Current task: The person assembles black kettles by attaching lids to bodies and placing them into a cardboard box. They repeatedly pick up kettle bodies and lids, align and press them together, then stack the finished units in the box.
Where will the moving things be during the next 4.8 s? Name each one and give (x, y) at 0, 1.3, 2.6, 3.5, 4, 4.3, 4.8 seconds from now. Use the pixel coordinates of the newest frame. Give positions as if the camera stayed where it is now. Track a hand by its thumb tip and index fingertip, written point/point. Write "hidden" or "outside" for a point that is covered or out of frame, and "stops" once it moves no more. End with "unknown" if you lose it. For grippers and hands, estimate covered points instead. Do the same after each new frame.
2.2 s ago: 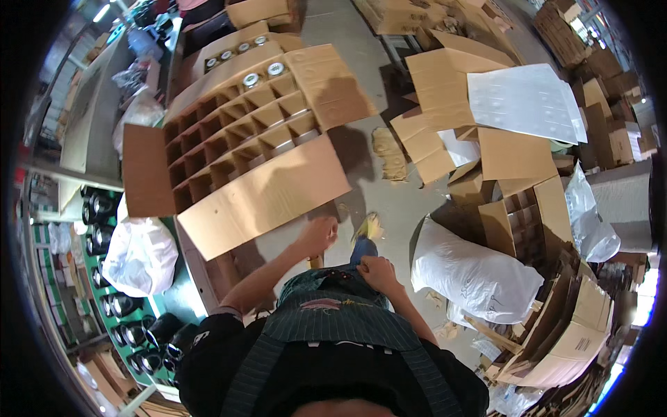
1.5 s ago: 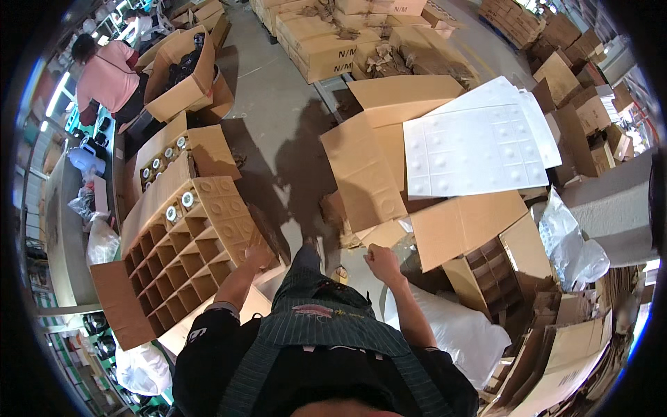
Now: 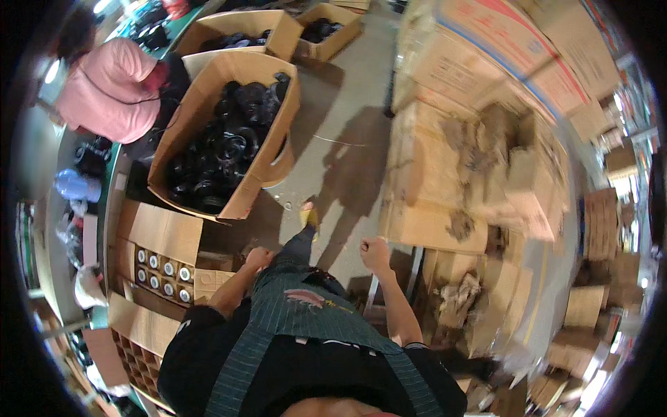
large open cardboard box of lids: (240, 36) (240, 36) (240, 36) (230, 39) (230, 48) (230, 50) (224, 55)
left hand: (273, 253)/(268, 260) (317, 63)/(318, 64) (300, 56)/(302, 56) (287, 34)/(274, 38) (285, 30)/(274, 33) (286, 30)/(275, 34) (266, 22)/(262, 30)
right hand: (365, 249)/(370, 252) (381, 52)/(387, 51) (336, 38)/(338, 35) (269, 26)/(269, 26) (270, 35)/(266, 37) stops

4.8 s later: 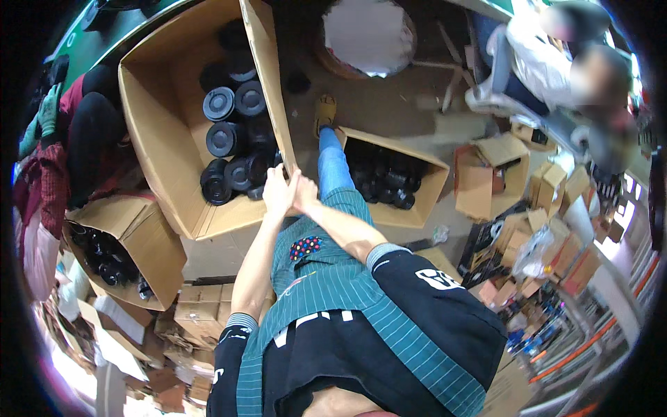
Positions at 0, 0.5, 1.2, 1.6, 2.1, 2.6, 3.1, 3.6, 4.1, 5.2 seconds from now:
large open cardboard box of lids: (206, 123) (209, 119) (210, 124) (208, 108) (215, 117) (178, 115) stops
round black plastic lid: (297, 82) (297, 82) (301, 85) (317, 96) outside outside (69, 61) outside outside outside
left hand: (297, 174)/(282, 168) (291, 180)/(281, 177) (291, 199)/(284, 192) (289, 182)/(281, 174) (296, 175)/(282, 170) (264, 135)/(257, 129) (227, 107)/(219, 100) (212, 108)/(206, 109) (202, 66)/(198, 69) (129, 104)/(130, 108)
right hand: (284, 185)/(293, 167) (312, 149)/(310, 141) (297, 95)/(300, 78) (310, 102)/(309, 98) outside outside/(92, 31) (83, 21)/(60, 110) (211, 10)/outside unknown

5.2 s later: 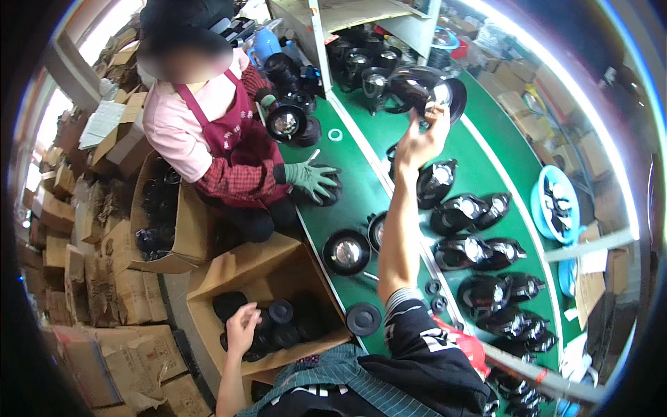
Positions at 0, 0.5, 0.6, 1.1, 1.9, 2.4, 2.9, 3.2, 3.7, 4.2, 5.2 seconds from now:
round black plastic lid: (363, 319) (363, 319) (363, 319) (368, 311) (297, 383) (329, 365) (314, 392) (290, 407) (314, 400) (325, 391) (336, 395)
glossy black kettle body: (422, 92) (285, 327) (276, 347) (270, 346) (271, 367) (280, 362) (276, 372) (267, 382) (271, 383) (273, 378) (284, 390)
left hand: (256, 314)/(255, 306) (251, 318)/(268, 321) (253, 324)/(270, 327) (253, 328)/(269, 329) (259, 324)/(274, 326) (264, 343)/(266, 333) (272, 343)/(276, 333) (286, 357)/(293, 348) (266, 349)/(269, 339) (265, 351)/(268, 342) (270, 367)/(272, 357)
right hand: (413, 115)/(430, 112) (303, 368)/(316, 367) (296, 383)/(306, 380) (348, 323)/(374, 295) (284, 408)/(285, 374) (329, 366)/(332, 345) (305, 398)/(324, 373) outside/(287, 394) outside/(332, 377) (316, 398)/(329, 367) (337, 393)/(333, 365)

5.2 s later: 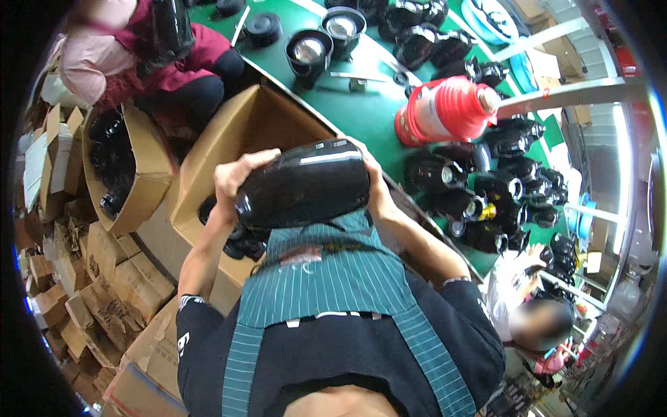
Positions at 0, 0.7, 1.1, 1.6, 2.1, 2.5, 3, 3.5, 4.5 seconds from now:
round black plastic lid: (364, 172) (370, 166) (385, 162) (359, 163) (362, 155) (363, 151) (365, 146) (319, 1) hidden
glossy black kettle body: (302, 186) (301, 184) (317, 179) (299, 181) (339, 161) (356, 171) (305, 139) outside outside
left hand: (273, 173)/(270, 154) (264, 168)/(261, 154) (276, 158)/(269, 119) (242, 182)/(256, 157) (337, 251)/(256, 125) (350, 241)/(308, 161) (293, 163)/(266, 123) outside (283, 23)/(277, 17)
right hand: (363, 156)/(341, 137) (372, 168)/(353, 131) (393, 152)/(363, 138) (359, 211)/(352, 126) (395, 150)/(367, 144) (368, 148)/(342, 150) (368, 134)/(335, 137) (370, 133)/(345, 142) (355, 139)/(342, 140)

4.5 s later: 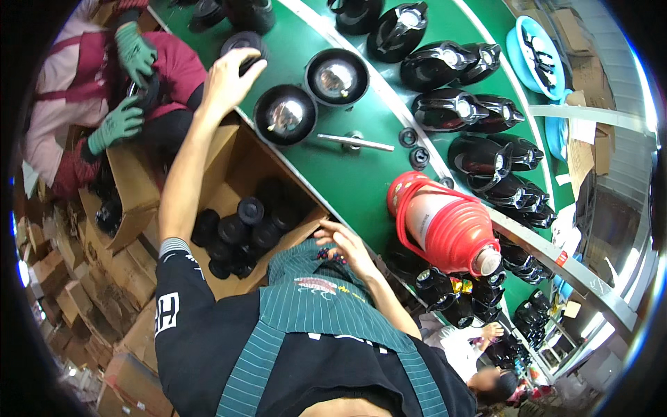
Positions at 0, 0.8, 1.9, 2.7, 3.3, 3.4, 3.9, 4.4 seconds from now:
round black plastic lid: hidden (255, 207) (278, 212) (297, 232) (282, 111) (282, 108) (255, 139) (280, 302)
glossy black kettle body: (285, 115) (285, 115) (285, 115) (285, 115) (285, 115) (285, 115) (240, 159) (242, 284)
left hand: (260, 63)/(254, 50) (264, 224)/(246, 195) (284, 230)/(265, 196) (304, 262)/(293, 207) (288, 230)/(237, 198) (282, 239)/(236, 211) (244, 242)/(217, 224) (220, 266)/(212, 239)
right hand: (334, 234)/(322, 222) (308, 262)/(305, 255) (299, 252)/(299, 238) (291, 257)/(304, 197) (288, 141)/(267, 83) (287, 139)/(263, 81) (257, 170)/(247, 99) (264, 331)/(270, 251)

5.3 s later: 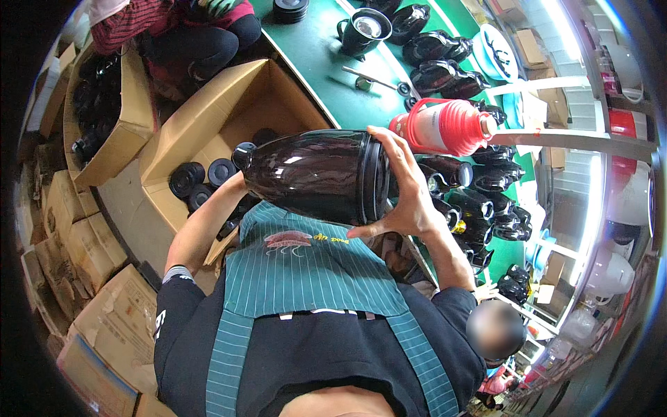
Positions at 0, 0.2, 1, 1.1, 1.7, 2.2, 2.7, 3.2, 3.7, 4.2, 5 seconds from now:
round black plastic lid: (376, 179) (379, 186) (395, 161) (398, 163) (389, 160) (382, 153) (389, 157) (384, 151) (391, 157) (368, 147) (408, 137)
glossy black kettle body: (311, 175) (312, 177) (337, 163) (338, 162) (329, 152) (324, 151) (315, 152) (312, 147) (327, 150) (305, 147) (346, 145)
left hand: (288, 157)/(292, 157) (289, 160)/(294, 161) (303, 144)/(306, 124) (301, 142)/(306, 122) (298, 131)/(305, 110) (292, 134)/(304, 117) (288, 136)/(295, 119) (286, 134)/(291, 118) (293, 130)/(304, 104) (278, 132)/(285, 118) (321, 134)/(330, 127)
right hand: (350, 234)/(375, 127) (349, 239)/(382, 134) (405, 144)/(389, 127) (408, 149)/(396, 128) (401, 136)/(371, 142) (392, 126)/(366, 122) (388, 184)/(390, 115) (366, 188)/(391, 112) (399, 152)/(378, 122) (361, 165)/(382, 117) (403, 148)/(413, 110)

